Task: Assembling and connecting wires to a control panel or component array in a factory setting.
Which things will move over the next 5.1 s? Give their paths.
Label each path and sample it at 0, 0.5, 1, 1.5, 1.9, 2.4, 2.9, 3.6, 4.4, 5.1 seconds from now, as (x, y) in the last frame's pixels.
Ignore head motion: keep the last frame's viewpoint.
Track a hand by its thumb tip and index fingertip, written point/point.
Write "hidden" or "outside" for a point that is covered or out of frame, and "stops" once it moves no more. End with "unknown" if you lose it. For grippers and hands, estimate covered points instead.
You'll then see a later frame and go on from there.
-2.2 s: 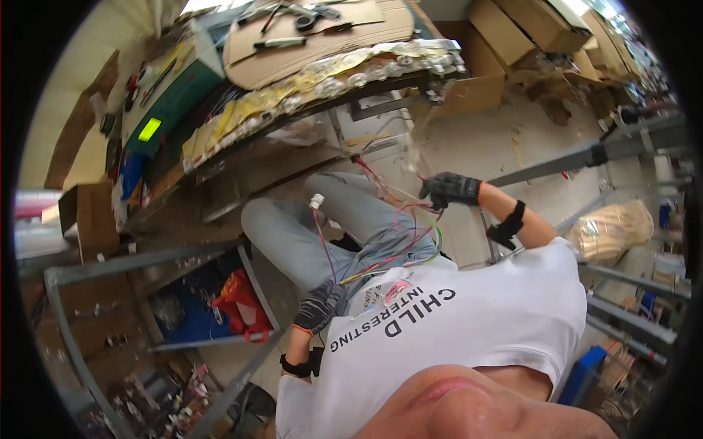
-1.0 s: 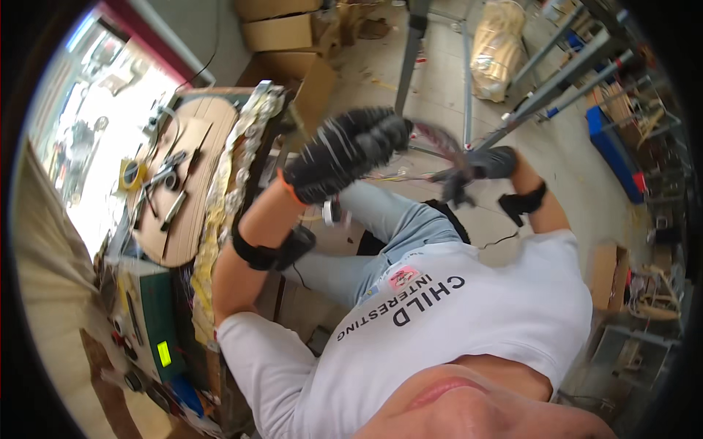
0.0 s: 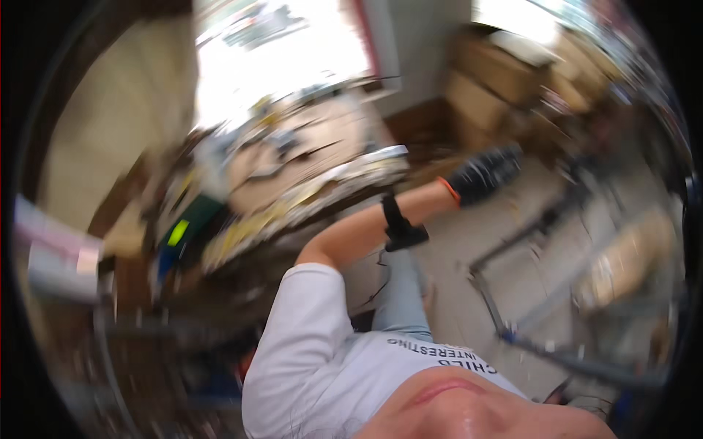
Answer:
multicolored wire harness with connectors: hidden hidden hidden (261, 343) (324, 317) (343, 280) (380, 290) (378, 328) (327, 351) (381, 332)
right hand: (606, 324)/(618, 320) (429, 232)/(429, 218) (430, 230)/(429, 220) (270, 308)/(268, 346) (322, 274)/(326, 276) (433, 217)/(408, 207) (437, 224)/(437, 211) (477, 295)/(482, 293) (260, 275)/(254, 272) (466, 246)/(468, 243)

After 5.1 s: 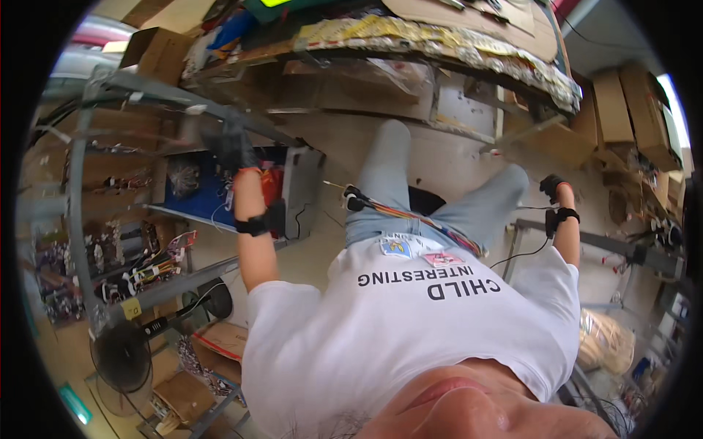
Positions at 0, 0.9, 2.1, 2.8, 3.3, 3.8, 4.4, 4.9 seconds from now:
multicolored wire harness with connectors: (417, 219) (369, 177) (307, 132) (314, 129) (351, 115) (384, 153) (395, 166) (391, 163)
left hand: (250, 108)/(241, 106) (341, 148)/(357, 153) (305, 166)/(312, 153) (318, 157)/(317, 149) (417, 141)/(403, 104) (483, 168)/(477, 150) (497, 173)/(491, 149) (498, 175)/(498, 153)
right hand: (542, 197)/(545, 195) (378, 196)/(377, 183) (318, 72)/(317, 71) (322, 62)/(324, 65) (358, 59)/(364, 54) (430, 75)/(429, 68) (463, 72)/(467, 69) (501, 70)/(491, 65)

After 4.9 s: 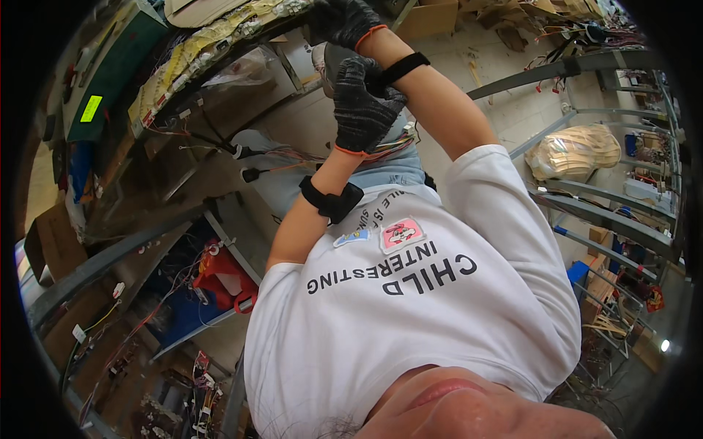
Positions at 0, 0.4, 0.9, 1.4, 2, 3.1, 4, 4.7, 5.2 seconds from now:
multicolored wire harness with connectors: (291, 157) (294, 157) (291, 152) (350, 151) (343, 149) (315, 155) (276, 183) (237, 183) (233, 172)
left hand: (396, 89)/(380, 71) (389, 84)/(379, 71) (415, 53)/(409, 51) (336, 22)/(335, 6) (354, 58)/(360, 53) (246, 134)/(224, 128) (228, 169)/(233, 161) (230, 181)/(233, 167) (230, 162)/(233, 150)
right hand: outside/(315, 0) (324, 1)/(332, 2) outside outside outside (454, 19)/(444, 7) (286, 170)/(282, 163) (210, 119)/(188, 107) (184, 112)/(186, 111)

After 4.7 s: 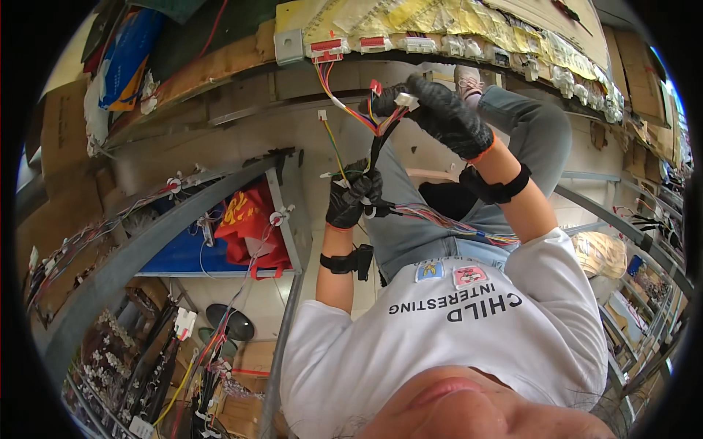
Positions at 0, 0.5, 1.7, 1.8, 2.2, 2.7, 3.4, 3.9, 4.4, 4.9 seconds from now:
multicolored wire harness with connectors: (395, 209) (395, 191) (413, 186) (413, 186) (431, 182) (428, 159) (452, 145) (474, 150) (477, 153) (478, 186)
left hand: (366, 184)/(370, 163) (375, 160)/(377, 142) (381, 151)/(387, 144) (382, 151)/(388, 144) (392, 150)/(398, 145) (384, 133)/(385, 125) (427, 154)/(431, 155) (432, 156)/(417, 130) (416, 167)/(417, 154) (504, 233)/(506, 220)
right hand: (409, 114)/(397, 80) (382, 78)/(376, 73) (414, 70)/(399, 76) (413, 70)/(398, 75) (430, 88)/(425, 78) (445, 79)/(433, 72) (481, 100)/(467, 90) (493, 82)/(475, 80) (490, 75)/(474, 76) (535, 247)/(525, 244)

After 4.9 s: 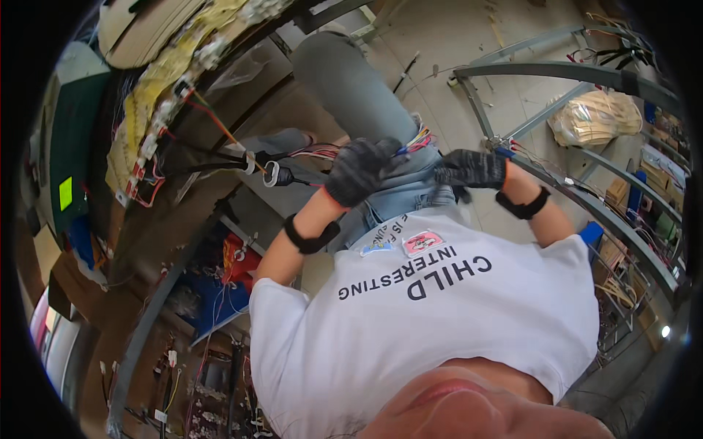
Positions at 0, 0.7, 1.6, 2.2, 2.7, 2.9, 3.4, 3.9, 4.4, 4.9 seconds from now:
multicolored wire harness with connectors: (324, 154) (344, 133) (297, 100) (290, 98) (301, 88) (308, 79) (404, 98) (338, 119) (357, 100) (315, 75)
left hand: (397, 175)/(394, 159) (323, 149)/(329, 151) (246, 99)/(253, 90) (243, 96)/(252, 87) (233, 87)/(247, 76) (228, 82)/(244, 71) (402, 110)/(367, 91) (389, 100)/(380, 88) (369, 80)/(367, 80) (333, 41)/(343, 42)
right hand: (437, 173)/(429, 172) (405, 78)/(403, 69) (300, 53)/(301, 28) (284, 48)/(300, 27) (341, 110)/(320, 100) (420, 34)/(396, 29) (388, 121)/(375, 116) (409, 94)/(409, 83) (435, 50)/(435, 36) (374, 3)/outside

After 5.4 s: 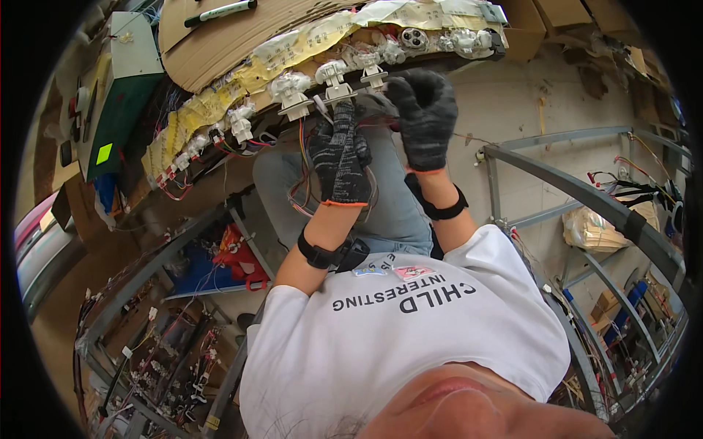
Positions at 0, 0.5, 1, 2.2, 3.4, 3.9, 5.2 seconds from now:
multicolored wire harness with connectors: (313, 159) (359, 146) (422, 185) (408, 212) (409, 156) (426, 157) (422, 154)
left hand: (344, 112)/(350, 115) (337, 95)/(340, 98) (414, 214)/(391, 177) (463, 168)/(463, 150) (446, 147)/(454, 135) (427, 162)/(431, 147) (433, 159)/(435, 141)
right hand: (393, 91)/(401, 89) (431, 88)/(393, 84) (505, 136)/(497, 129) (486, 183)/(476, 185) (512, 102)/(503, 90) (508, 84)/(509, 74) (494, 71)/(501, 70)

